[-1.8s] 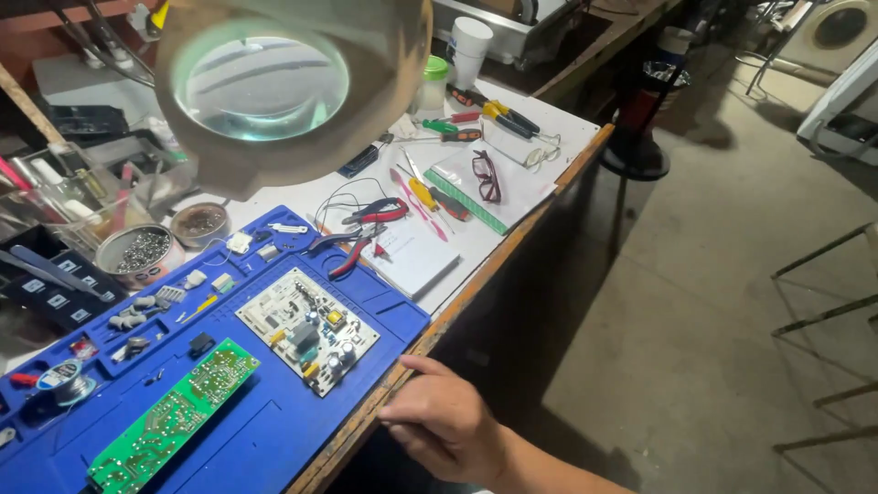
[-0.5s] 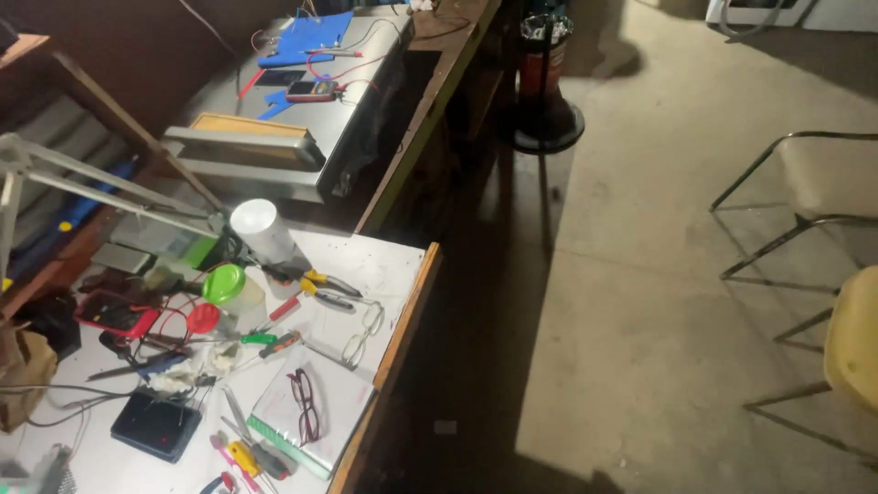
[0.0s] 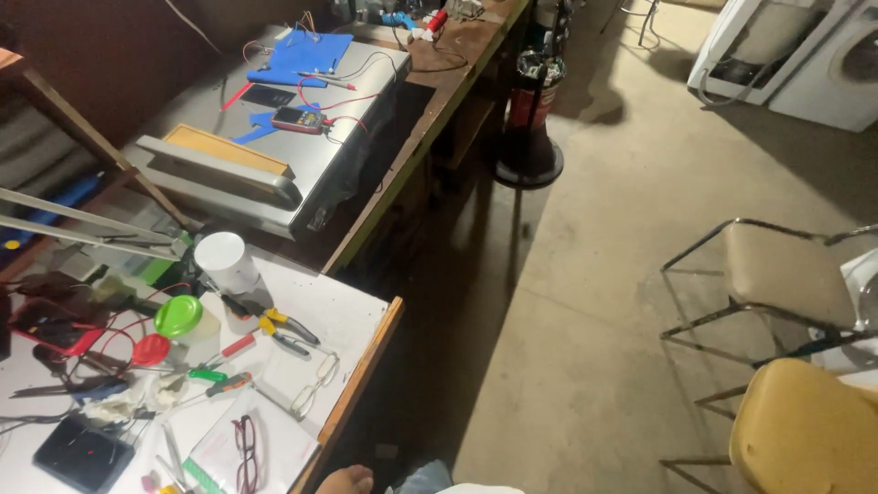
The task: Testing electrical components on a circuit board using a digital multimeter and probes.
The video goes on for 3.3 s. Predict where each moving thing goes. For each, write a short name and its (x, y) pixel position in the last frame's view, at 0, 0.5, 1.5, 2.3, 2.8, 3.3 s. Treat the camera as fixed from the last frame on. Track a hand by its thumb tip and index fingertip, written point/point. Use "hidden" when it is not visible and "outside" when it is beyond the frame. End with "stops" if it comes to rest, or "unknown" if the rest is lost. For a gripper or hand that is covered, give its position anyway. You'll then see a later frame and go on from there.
red and black digital multimeter: (299, 121) (299, 121) (299, 121) (295, 121) (339, 140) (559, 454)
test probe with red lead: (331, 82) (331, 82) (326, 68) (340, 39) (409, 0) (479, 210)
test probe with black lead: (316, 75) (316, 75) (313, 64) (337, 35) (385, 104) (470, 223)

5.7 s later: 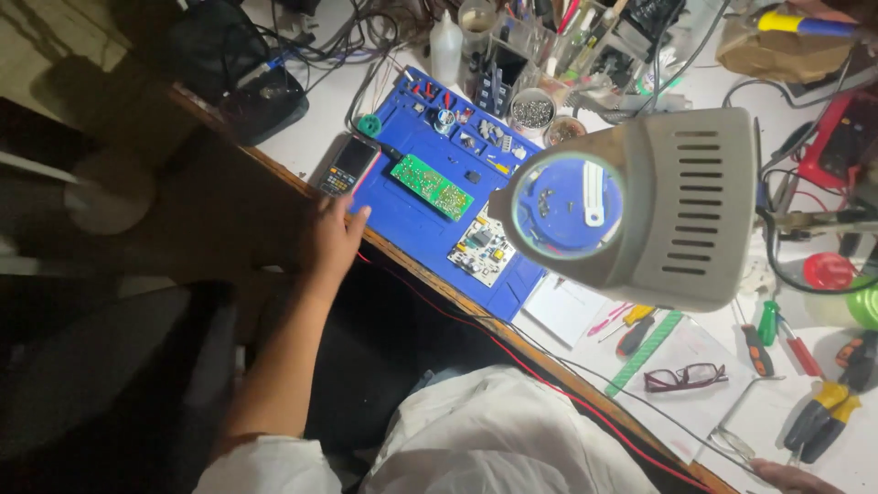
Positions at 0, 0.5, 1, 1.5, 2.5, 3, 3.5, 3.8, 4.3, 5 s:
red and black digital multimeter: (346, 173) (353, 150) stops
test probe with red lead: hidden outside outside (572, 387) hidden hidden hidden (349, 226) (407, 229) (404, 247)
test probe with black lead: hidden outside outside hidden hidden hidden hidden hidden (415, 223) (374, 197)
white circuit board: (486, 247) (486, 247) (486, 247) (486, 247) (486, 247) (502, 212) (535, 213) (525, 204) (512, 207) (512, 207)
left hand: (373, 215)/(344, 195) (471, 390)/(461, 393) (431, 348)/(414, 351) (438, 294)/(406, 296) unknown
right hand: outside/(794, 464) outside/(770, 486) (686, 462)/(690, 447) (568, 361)/(579, 351) (377, 233)/(389, 207) (492, 219)/(495, 206) (529, 221)/(530, 215) (514, 220)/(516, 211) (386, 226)/(395, 220) (408, 240)/(418, 228)

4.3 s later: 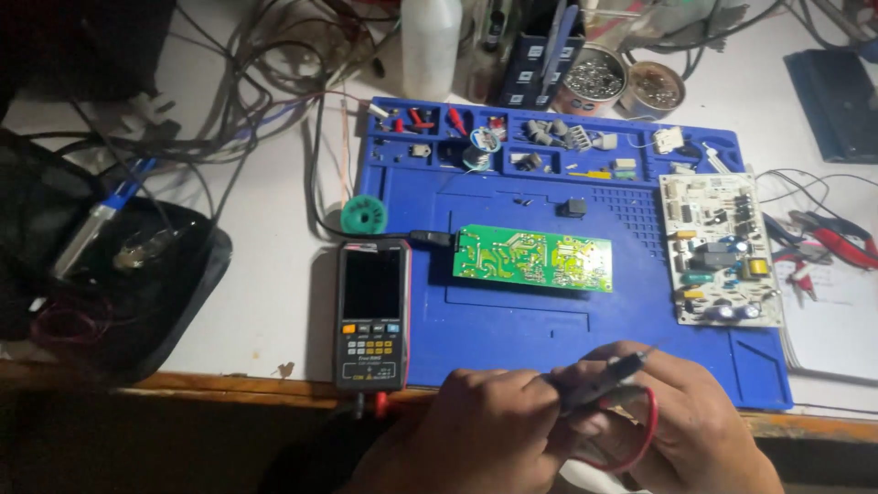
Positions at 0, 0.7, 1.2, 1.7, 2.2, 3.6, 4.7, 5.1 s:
red and black digital multimeter: (373, 314) (373, 314) (373, 314) (371, 316) (385, 312) (316, 282) stops
test probe with red lead: (590, 401) (617, 442) (559, 478) hidden hidden hidden hidden hidden
test probe with black lead: (597, 380) (496, 379) (524, 411) (576, 348) (576, 339) (555, 348) (555, 336) (559, 336)
left hand: (560, 427)/(537, 422) (497, 464)/(483, 474) outside/(482, 469) (361, 397)/(344, 329) (423, 374)/(337, 301) (305, 374)/(282, 295) (303, 363)/(285, 292) (300, 365)/(283, 292)
right hand: (583, 434)/(568, 401) (623, 426)/(609, 386) (523, 447)/(502, 396) (580, 414)/(559, 363) (594, 400)/(559, 363) (559, 417)/(543, 365) (560, 397)/(542, 355) (563, 394)/(549, 354)

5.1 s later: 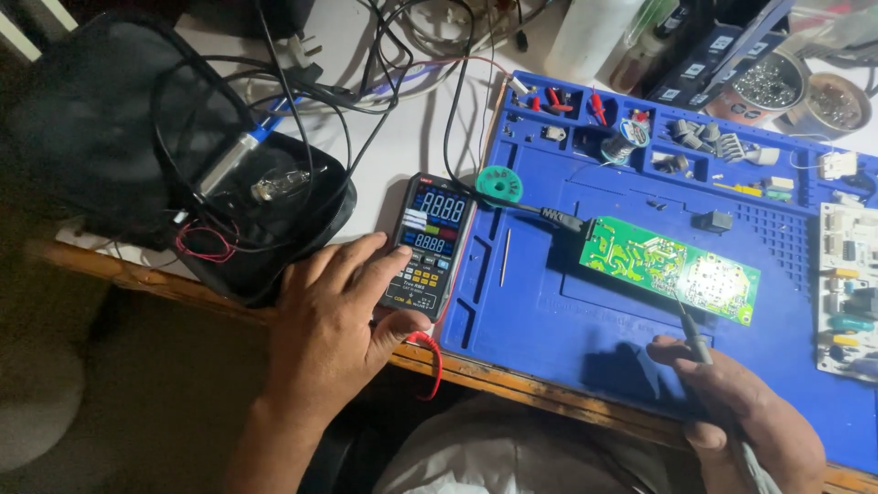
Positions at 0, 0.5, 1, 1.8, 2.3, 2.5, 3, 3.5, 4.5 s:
test probe with black lead: (700, 351) (698, 351) (694, 347) (691, 348) (691, 351) (691, 351) (689, 348) (686, 348) (690, 383)
left hand: (427, 324)/(405, 250) (427, 328)/(392, 244) (431, 326)/(415, 252) (431, 327)/(414, 252) (430, 325)/(408, 245) (431, 327)/(410, 248) (432, 325)/(410, 246) (431, 325)/(416, 254) (429, 349)/(416, 262)
right hand: (700, 413)/(679, 368) (698, 410)/(675, 366) (702, 409)/(681, 364) (702, 401)/(671, 365) (695, 410)/(670, 366) (696, 413)/(670, 371) (690, 409)/(667, 366) (693, 411)/(670, 366) (686, 421)/(660, 358)

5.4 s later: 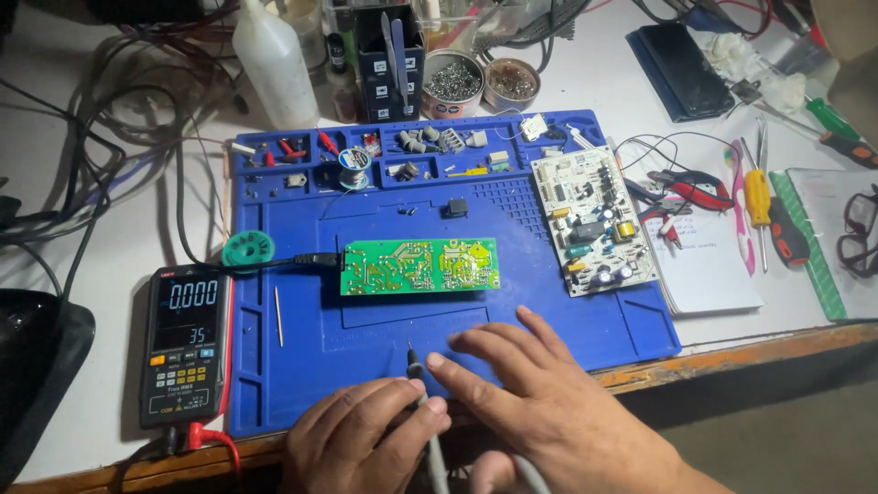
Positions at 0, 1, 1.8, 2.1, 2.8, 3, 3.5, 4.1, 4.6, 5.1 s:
test probe with red lead: hidden (556, 221) (532, 227) (533, 229) (534, 229) (535, 230) (541, 214) (541, 212) (544, 217) (540, 222)
test probe with black lead: (423, 405) (391, 301) (402, 284) (403, 280) (402, 280) (406, 279) (414, 268) (419, 267) (394, 279) (393, 275)
left hand: (446, 420)/(448, 402) (422, 278)/(405, 272) (429, 270)/(415, 264) (429, 267)/(418, 259) (432, 266)/(417, 262) (434, 264)/(421, 261) (434, 265)/(414, 268) (441, 264)/(413, 267) (422, 270)/(402, 253) (421, 267)/(403, 258)
right hand: (469, 450)/(436, 356) (509, 222)/(534, 228) (489, 230)/(517, 239) (489, 233)/(515, 240) (489, 234)/(516, 241) (493, 240)/(521, 246) (515, 213)/(533, 218) (511, 212)/(526, 216) (505, 224)/(519, 227) (497, 223)/(519, 229)

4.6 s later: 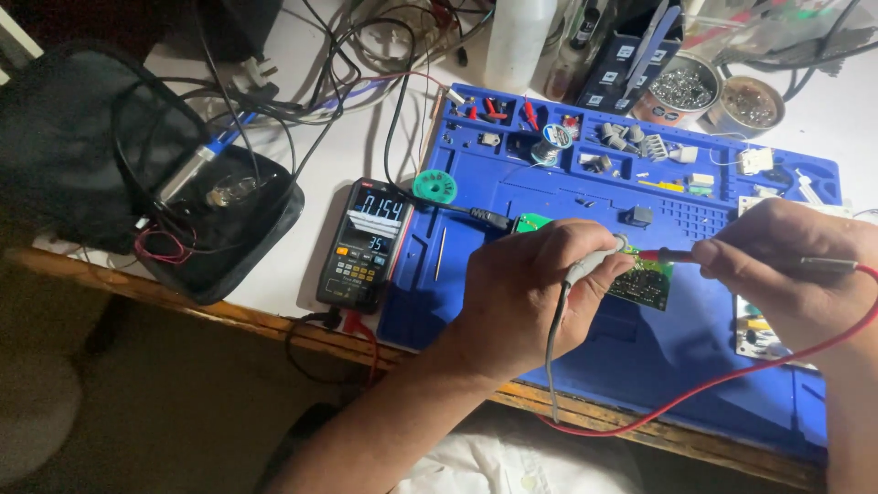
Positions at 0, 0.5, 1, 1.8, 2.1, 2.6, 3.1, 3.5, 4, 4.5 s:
test probe with red lead: (752, 261) (747, 264) (742, 266) (741, 268) (740, 268) (741, 267) (743, 264) (740, 266) (740, 268) (734, 270)
test probe with black lead: (590, 263) (586, 259) (575, 257) (574, 257) stops
left hand: (624, 265)/(610, 242) (620, 262)/(603, 247) (612, 256)/(598, 248) (610, 258)/(597, 251) stops
right hand: (698, 252)/(712, 260) (692, 248)/(714, 263) (690, 255)/(720, 273) (689, 256)/(719, 274) (690, 256)/(716, 275) (686, 255)/(718, 275) (690, 253)/(721, 273) (688, 257)/(715, 273) stops

